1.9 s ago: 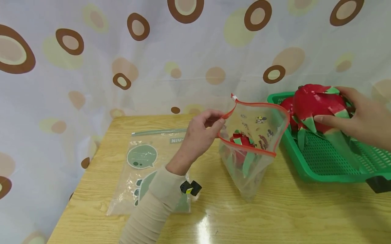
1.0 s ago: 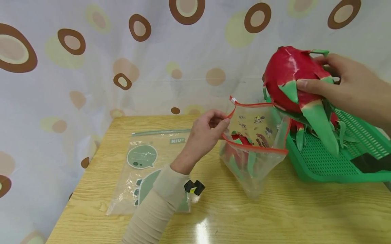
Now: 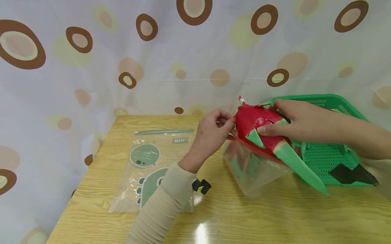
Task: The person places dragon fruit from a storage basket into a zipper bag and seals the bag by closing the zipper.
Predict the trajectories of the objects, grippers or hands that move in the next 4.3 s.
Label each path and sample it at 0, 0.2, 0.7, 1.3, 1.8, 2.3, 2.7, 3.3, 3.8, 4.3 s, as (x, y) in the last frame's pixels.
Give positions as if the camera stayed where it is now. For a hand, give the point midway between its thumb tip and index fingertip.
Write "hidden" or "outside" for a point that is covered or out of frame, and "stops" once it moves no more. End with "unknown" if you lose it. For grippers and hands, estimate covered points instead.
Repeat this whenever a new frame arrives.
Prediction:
clear bag with red zipper: (254, 161) (255, 161) (259, 163) (256, 160) (257, 157) (260, 153) (262, 153) (261, 152) (260, 150) (262, 143)
red dragon fruit: (260, 127) (260, 134) (260, 138) (255, 135) (254, 134) (254, 134) (256, 134) (256, 131) (254, 131) (248, 132)
red dragon fruit: (241, 156) (241, 156) (241, 156) (241, 156) (241, 156) (241, 156) (241, 156) (241, 156) (248, 152) (249, 153)
left hand: (238, 121) (239, 123) (245, 128) (243, 130) (240, 129) (241, 128) (241, 127) (234, 112) (239, 113) (223, 116)
right hand: (268, 126) (269, 132) (260, 131) (253, 126) (263, 126) (291, 158) (295, 171) (297, 160) (297, 154) (314, 133)

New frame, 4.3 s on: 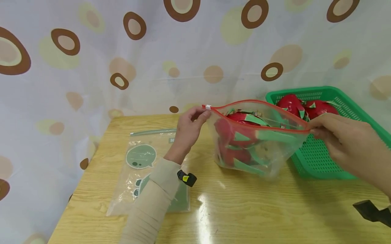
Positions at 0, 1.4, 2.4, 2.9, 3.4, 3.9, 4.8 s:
red dragon fruit: (235, 155) (233, 159) (234, 160) (236, 162) (234, 164) (231, 165) (231, 166)
left hand: (216, 114) (215, 124) (219, 124) (222, 126) (225, 127) (224, 130) (228, 135)
right hand: (307, 128) (304, 108) (308, 109) (282, 122) (237, 137) (224, 134) (227, 137)

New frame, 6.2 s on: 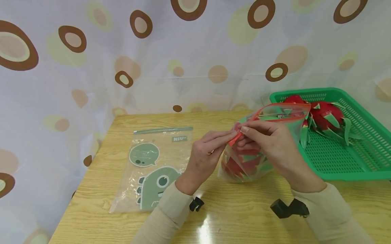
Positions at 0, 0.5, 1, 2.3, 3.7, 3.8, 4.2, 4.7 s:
clear bag with red zipper: (263, 141) (262, 142) (263, 145) (261, 150) (260, 145) (256, 143) (253, 143) (256, 134)
left hand: (236, 138) (236, 139) (233, 141) (227, 140) (220, 139) (221, 139) (235, 146) (269, 160)
right hand: (243, 128) (244, 130) (249, 128) (270, 128) (302, 118) (295, 124) (266, 151) (260, 151)

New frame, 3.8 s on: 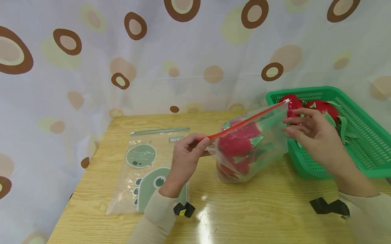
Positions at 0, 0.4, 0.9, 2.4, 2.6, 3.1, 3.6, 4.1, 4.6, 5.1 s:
clear bag with red zipper: (250, 144) (247, 143) (250, 135) (241, 157) (241, 156) (238, 146) (236, 142) (236, 130) (237, 124) (234, 125)
red dragon fruit: (239, 138) (243, 137) (250, 135) (245, 141) (242, 139) (241, 132) (241, 130) (240, 118) (240, 113) (236, 112)
red dragon fruit: (235, 166) (236, 168) hidden (248, 178) (249, 175) (246, 159) (242, 158) (239, 143) (240, 136) (239, 136)
left hand: (215, 140) (229, 146) (263, 160) (231, 161) (232, 160) (239, 159) (241, 159) (239, 144) (238, 137) (227, 139)
right hand: (289, 124) (261, 151) (255, 151) unknown

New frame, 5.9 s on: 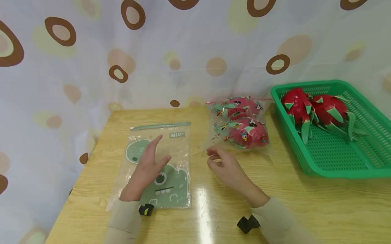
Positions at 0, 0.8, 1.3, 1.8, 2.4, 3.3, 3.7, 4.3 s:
green monster zipper bag: (153, 164) (157, 165) (161, 168) (168, 152) (171, 136) (162, 132) (184, 135) (187, 135)
left hand: (172, 144) (136, 157) (136, 154) (141, 143) (144, 140) (143, 136) (165, 150) (185, 163)
right hand: (211, 154) (198, 159) (197, 156) (204, 146) (215, 134) (210, 120) (210, 110) (191, 117)

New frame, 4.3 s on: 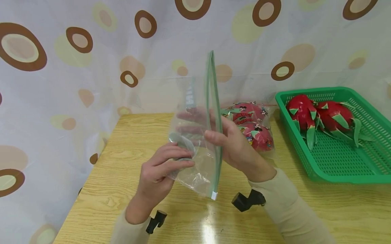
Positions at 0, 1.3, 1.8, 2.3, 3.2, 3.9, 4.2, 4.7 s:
green monster zipper bag: (197, 136) (209, 150) (208, 149) (212, 149) (213, 146) (224, 145) (226, 147) (219, 148)
left hand: (194, 162) (223, 148) (232, 156) (227, 161) (225, 152) (203, 137) (212, 141) (223, 142)
right hand: (200, 119) (234, 130) (230, 139) (233, 140) (236, 153) (253, 146) (256, 144) (253, 142)

